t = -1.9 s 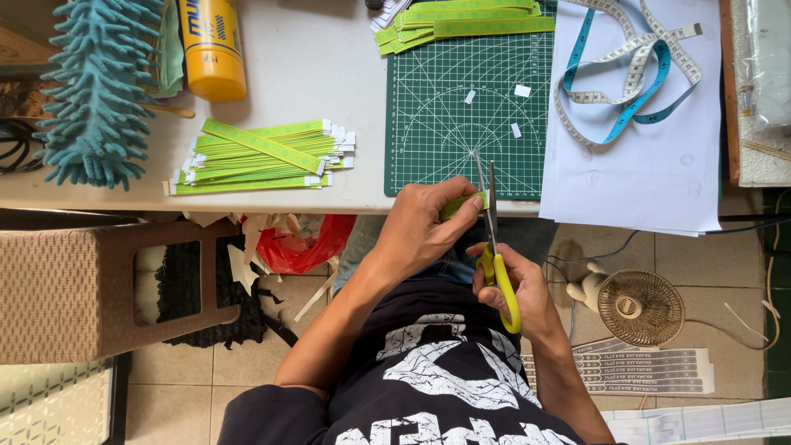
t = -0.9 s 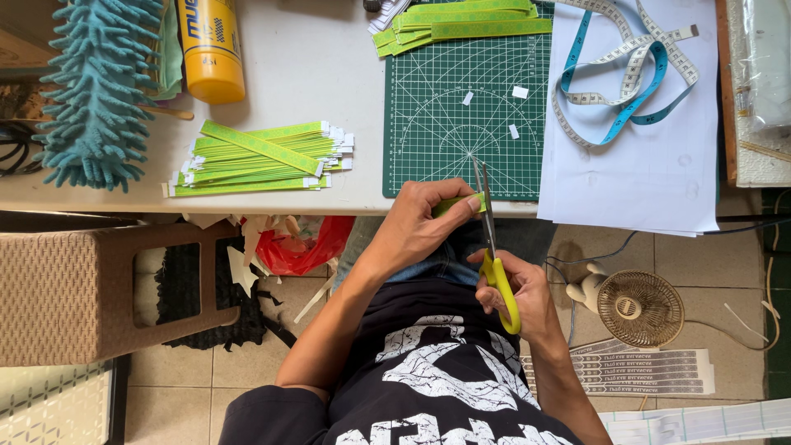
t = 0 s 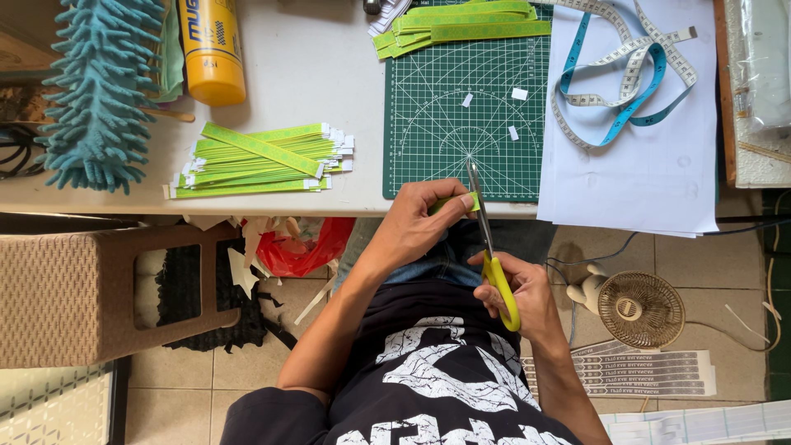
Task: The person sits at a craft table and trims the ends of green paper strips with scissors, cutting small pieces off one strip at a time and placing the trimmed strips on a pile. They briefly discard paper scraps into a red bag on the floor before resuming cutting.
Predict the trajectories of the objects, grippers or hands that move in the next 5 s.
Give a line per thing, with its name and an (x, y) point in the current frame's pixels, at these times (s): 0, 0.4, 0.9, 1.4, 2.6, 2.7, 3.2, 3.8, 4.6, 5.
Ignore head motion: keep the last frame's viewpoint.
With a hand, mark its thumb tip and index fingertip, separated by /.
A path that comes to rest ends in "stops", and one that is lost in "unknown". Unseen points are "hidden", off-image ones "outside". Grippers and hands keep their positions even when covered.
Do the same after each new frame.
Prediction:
yellow-green handled scissors: (489, 251) (495, 245) (517, 242) (499, 233) (505, 244) (503, 247) (495, 245) stops
green paper strip with white back: (455, 203) (445, 145) (433, 22) stops
green paper strip with white back: (261, 148) (261, 148) (261, 148) (261, 148) (437, 193) (441, 194) (437, 203) (437, 205) (437, 197) (436, 196)
left hand: (471, 199)/(471, 213) (436, 140)/(423, 160) outside (311, 102)/(316, 90) (476, 183)/(475, 180) (479, 189)/(476, 188) (480, 198)/(475, 198) stops
right hand: (473, 292)/(471, 264) (479, 281)/(474, 260) (497, 277)/(494, 257) (484, 267)/(481, 246) (496, 295)/(476, 248) (496, 297)/(476, 250) (485, 293)/(470, 250) (481, 290)/(470, 246) (479, 284)/(473, 251) (477, 284)/(474, 254)

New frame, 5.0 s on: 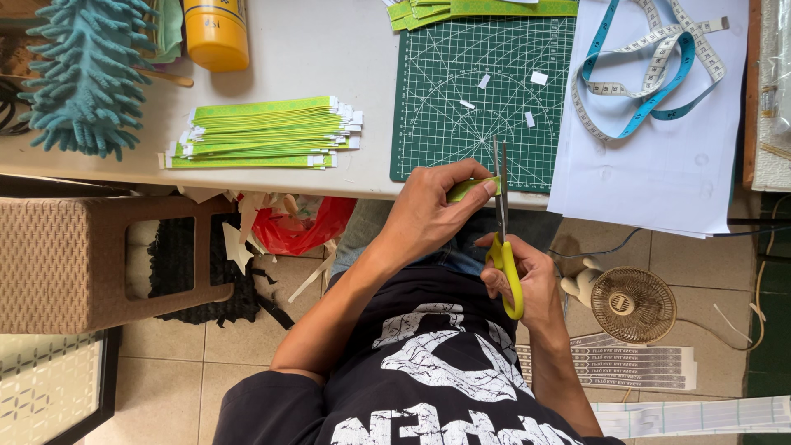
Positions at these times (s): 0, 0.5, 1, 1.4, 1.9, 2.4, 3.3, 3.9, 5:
yellow-green handled scissors: (503, 234) (501, 233) (539, 215) (576, 211) (518, 232) (499, 239) (497, 239) stops
green paper strip with white back: (467, 189) (467, 186) (487, 192) (494, 234) (440, 189) (459, 187) stops
left hand: (492, 185)/(492, 186) (490, 182)/(487, 185) (481, 180)/(473, 193) (493, 242)/(483, 228) (440, 155)/(452, 147) (479, 188)/(483, 167) (480, 197)/(485, 179) (478, 195)/(481, 181) (475, 193)/(480, 176)
right hand: (481, 276)/(478, 244) (480, 275)/(479, 247) (510, 248)/(504, 218) (530, 238)/(553, 202) (485, 273)/(496, 232) (490, 289)/(474, 243) (480, 285)/(473, 240) (480, 285)/(474, 244) (472, 281)/(474, 248)

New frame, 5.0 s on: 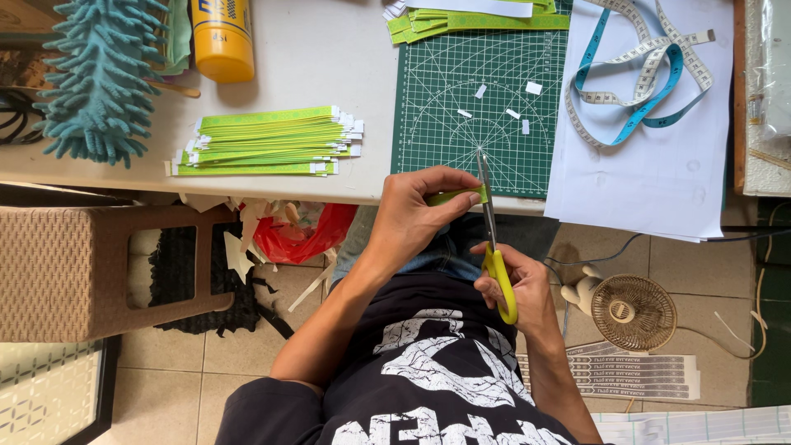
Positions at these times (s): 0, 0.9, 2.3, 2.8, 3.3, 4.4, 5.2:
green paper strip with white back: (452, 195) (423, 159) (485, 16) stops
green paper strip with white back: hidden hidden (320, 115) (304, 115) (403, 113) (459, 199) (461, 202)
left hand: (473, 197)/(478, 181) (435, 153)/(443, 139) (324, 117)/(322, 110) (320, 105)/(315, 102) (426, 123)/(419, 112) (484, 198)/(484, 186) (483, 202)/(485, 189)
right hand: (472, 285)/(473, 253) (480, 270)/(479, 249) (485, 274)/(481, 249) (484, 273)/(480, 249) (483, 272)/(480, 249) (482, 289)/(469, 241) (481, 284)/(469, 244)

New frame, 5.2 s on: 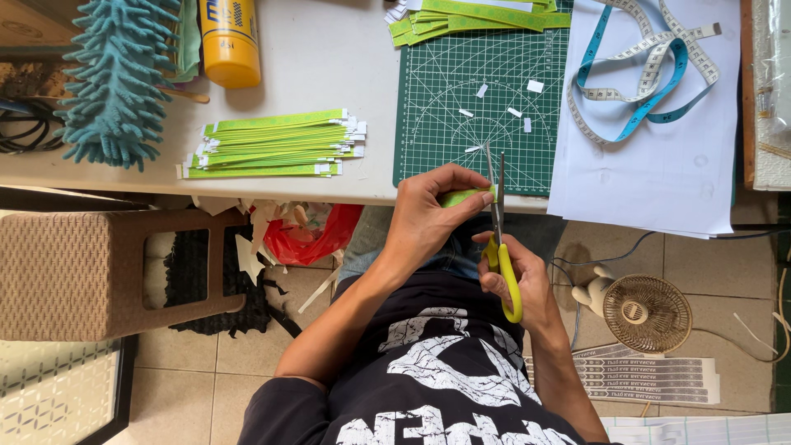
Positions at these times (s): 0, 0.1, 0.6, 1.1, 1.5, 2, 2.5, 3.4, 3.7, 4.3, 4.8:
yellow-green handled scissors: (499, 237) (499, 237) (499, 237) (499, 236) (498, 235) (495, 235) (498, 231) (597, 227) (606, 230) (499, 241) (491, 242)
green paper strip with white back: (463, 197) (463, 197) (463, 196) (460, 194) (459, 191) (458, 190) (457, 190) (498, 245) (478, 221) (440, 186) (446, 197)
left hand: (486, 197)/(488, 183) (487, 197)/(487, 183) (487, 196)/(487, 183) (485, 195)/(487, 182) (484, 193)/(484, 179) (482, 191)/(482, 178) (480, 191)/(479, 179) (462, 250)/(462, 239) (439, 205)/(439, 199) (457, 181)/(461, 175) (472, 195)/(475, 180)
right hand: (486, 279)/(474, 240) (485, 278)/(475, 241) (482, 278)/(477, 245) (480, 278)/(477, 247) (479, 275)/(478, 248) (477, 273)/(476, 248) (478, 266)/(476, 247) (539, 253)/(562, 218) (545, 258)/(565, 221) (488, 289)/(474, 244) (484, 288)/(468, 243)

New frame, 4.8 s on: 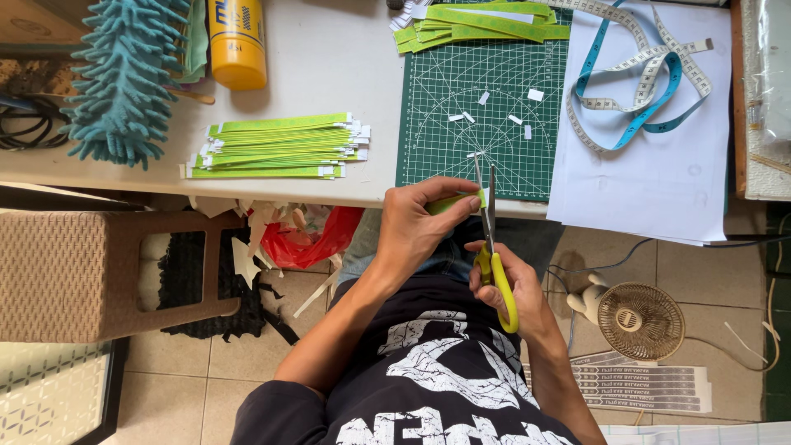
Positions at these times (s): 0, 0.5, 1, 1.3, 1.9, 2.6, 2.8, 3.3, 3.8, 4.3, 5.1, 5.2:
yellow-green handled scissors: (491, 247) (492, 246) (492, 246) (492, 246) (490, 245) (490, 243) (490, 240) (502, 236) (509, 241) (494, 236) stops
green paper strip with white back: (447, 203) (449, 205) (449, 208) (447, 207) (446, 205) (446, 206) (446, 203) (425, 141) (513, 9) (475, 44) stops
green paper strip with white back: hidden hidden hidden hidden hidden hidden hidden hidden hidden hidden (365, 108) (393, 130)
left hand: (473, 201)/(476, 186) (475, 202)/(478, 188) (476, 205)/(478, 189) (474, 203)/(477, 190) (472, 201)/(475, 188) (474, 204)/(476, 191) (471, 199)/(475, 188) (425, 134)/(435, 114) outside (351, 103)/(351, 93) (383, 100)/(368, 86) (418, 119)/(404, 107)
right hand: (483, 293)/(467, 249) (481, 290)/(470, 248) (479, 289)/(469, 247) (475, 285)/(470, 250) (471, 283)/(472, 254) (473, 281)/(473, 253) (470, 275)/(472, 253) (482, 267)/(482, 246) (489, 275)/(490, 251) (479, 269)/(475, 244) stops

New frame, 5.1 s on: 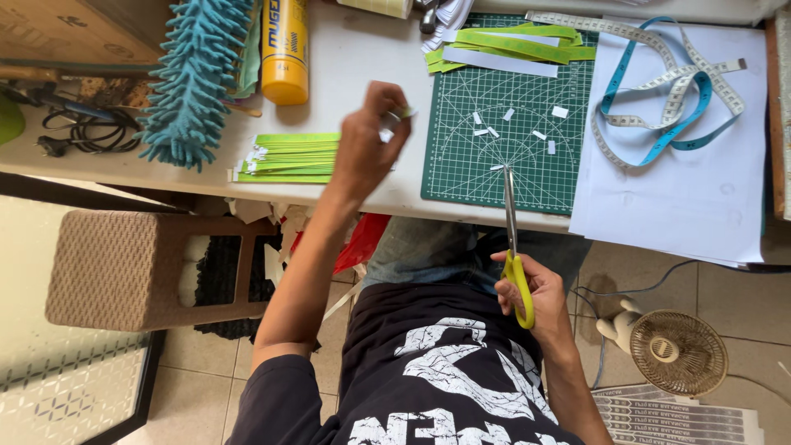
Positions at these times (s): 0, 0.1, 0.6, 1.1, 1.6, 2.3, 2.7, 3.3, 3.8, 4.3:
green paper strip with white back: (393, 121) (418, 142) (425, 182) (471, 201) stops
left hand: (410, 113)/(397, 101) (442, 132)/(430, 120) (486, 170)/(489, 163) (503, 201)/(507, 193) (508, 209)/(508, 196) (510, 212)/(510, 200) (508, 211)/(510, 199) stops
right hand: (497, 281)/(495, 258) (498, 281)/(496, 259) (505, 282)/(504, 257) (507, 296)/(494, 253) (500, 293)/(496, 250) (499, 289)/(496, 252) (497, 289)/(496, 257) (496, 289)/(495, 260) stops

